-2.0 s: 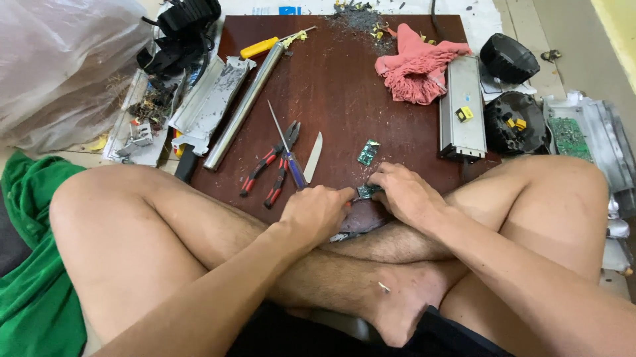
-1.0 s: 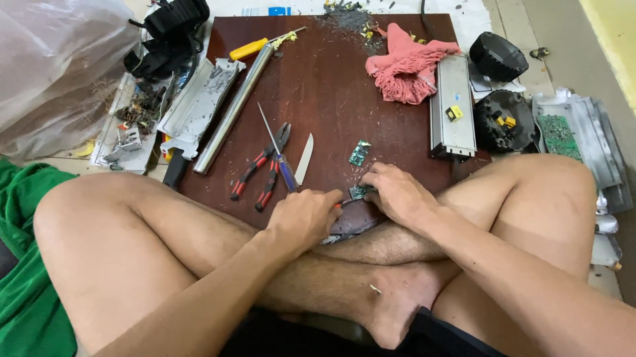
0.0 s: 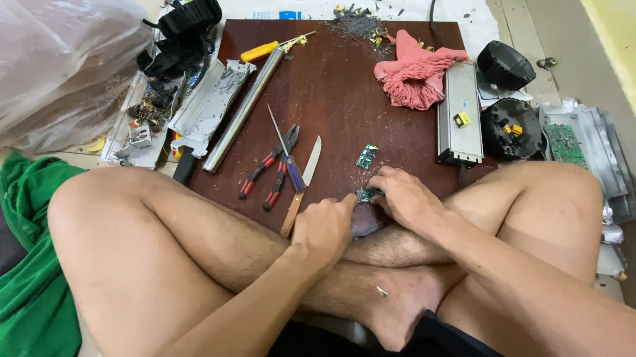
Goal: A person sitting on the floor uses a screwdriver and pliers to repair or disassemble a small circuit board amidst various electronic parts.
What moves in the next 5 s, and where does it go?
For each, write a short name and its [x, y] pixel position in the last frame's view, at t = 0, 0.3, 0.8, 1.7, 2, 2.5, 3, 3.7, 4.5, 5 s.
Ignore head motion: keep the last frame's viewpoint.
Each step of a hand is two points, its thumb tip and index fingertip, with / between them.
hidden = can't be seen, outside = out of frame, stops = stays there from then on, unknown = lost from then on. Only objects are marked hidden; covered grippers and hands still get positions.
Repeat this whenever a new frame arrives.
left hand: [344, 216]/[347, 213] [343, 216]/[347, 211] [351, 213]/[348, 209] [348, 215]/[346, 211] [343, 214]/[347, 209] [346, 207]/[349, 204] [355, 210]/[350, 207] [344, 197]/[346, 195] [347, 202]/[354, 200] [357, 203]/[350, 202]

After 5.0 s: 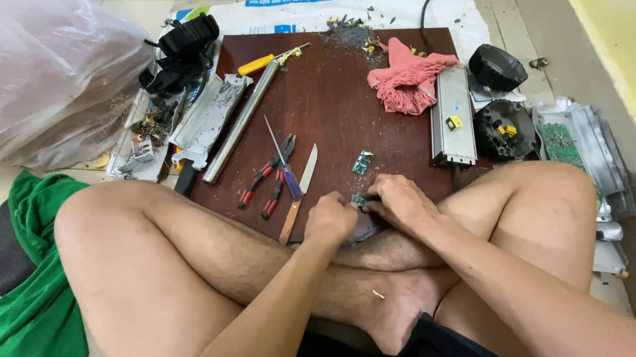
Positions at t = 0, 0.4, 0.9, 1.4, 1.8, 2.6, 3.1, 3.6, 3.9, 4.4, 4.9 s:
orange-handled screwdriver: hidden [357, 212] [350, 210] [343, 208] [342, 213] hidden hidden hidden [349, 213] stops
left hand: [352, 207]/[346, 206] [347, 201]/[357, 211] [355, 208]/[359, 201] [340, 216]/[340, 215] [341, 222]/[339, 217] [345, 223]/[347, 216] [348, 226]/[350, 215] [341, 222]/[345, 215] [342, 225]/[341, 220] [348, 222]/[346, 215] [350, 217]/[343, 210]
right hand: [370, 203]/[365, 201] [371, 202]/[368, 200] [373, 202]/[372, 194] [371, 201]/[368, 191] [364, 211]/[368, 190] [367, 213]/[369, 190] [368, 213]/[369, 192] [364, 215]/[366, 192] stops

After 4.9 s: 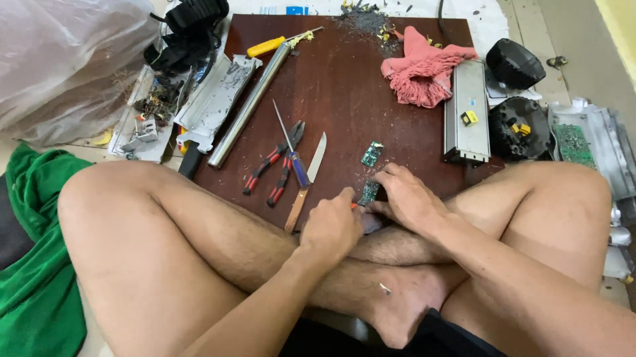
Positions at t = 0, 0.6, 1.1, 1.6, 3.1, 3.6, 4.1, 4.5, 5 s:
small green circuit board: [369, 192] [374, 187] [370, 190] [377, 185] stops
orange-handled screwdriver: [354, 206] [348, 198] [343, 192] [342, 195] hidden [369, 202] [363, 199] [359, 196] hidden
left hand: [357, 211]/[350, 204] [360, 210]/[366, 209] [339, 196]/[338, 193] [343, 202]/[337, 201] [365, 208]/[363, 194] [362, 191]/[371, 201] [368, 187]/[367, 183] [362, 204]/[355, 203] [353, 213]/[358, 205]
right hand: [374, 208]/[374, 182] [376, 207]/[377, 184] [371, 202]/[376, 182] [387, 174]/[385, 171] [384, 193]/[378, 178] [384, 192]/[380, 178] [388, 189]/[377, 176] [385, 192]/[382, 173] [384, 191]/[380, 179]

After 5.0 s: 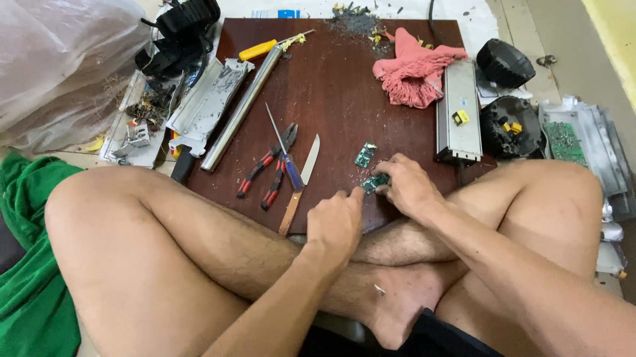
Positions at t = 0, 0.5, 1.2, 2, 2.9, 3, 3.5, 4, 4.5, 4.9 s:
orange-handled screwdriver: hidden hidden [357, 199] hidden hidden hidden [362, 180] [368, 197] [364, 200] [361, 203]
left hand: [350, 213]/[354, 205] [354, 203]/[355, 205] [355, 210]/[352, 205] [346, 204]/[352, 195] [351, 203]/[354, 200] [351, 201]/[355, 197] [355, 201]/[359, 194] [358, 185]/[369, 197] [363, 196]/[356, 191] [366, 192]/[362, 197]

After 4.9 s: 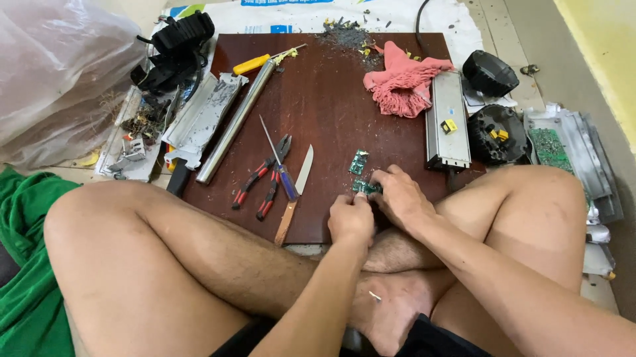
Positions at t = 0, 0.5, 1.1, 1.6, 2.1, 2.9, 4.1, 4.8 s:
left hand: [359, 197]/[355, 202] [353, 218]/[349, 209] [360, 210]/[359, 206] [343, 216]/[343, 213] [359, 213]/[358, 209] [357, 213]/[353, 210] [360, 214]/[358, 209] [364, 215]/[360, 214]

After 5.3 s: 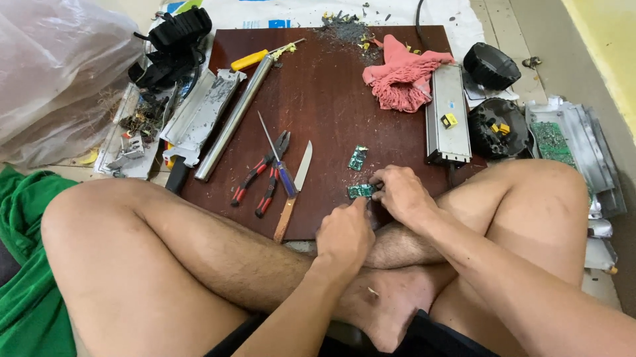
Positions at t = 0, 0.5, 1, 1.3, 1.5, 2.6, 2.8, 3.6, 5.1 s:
small green circuit board: [360, 190] [359, 190] [359, 191] [359, 194] [357, 191] [358, 196] [349, 194] [345, 198] [358, 195]
left hand: [363, 218]/[361, 214] [362, 215]/[361, 213] [362, 215]/[363, 206] [362, 211]/[361, 204] [352, 212]/[361, 205] [359, 210]/[355, 205] [350, 209]/[346, 205] [348, 212]/[347, 208] [350, 222]/[347, 214]
right hand: [375, 197]/[371, 186] [375, 197]/[370, 187] [376, 195]/[369, 191] [382, 192]/[368, 188] [381, 195]/[368, 189] [375, 191]/[369, 188] [374, 188]/[368, 184] [371, 190]/[371, 184] [369, 200]/[351, 181]

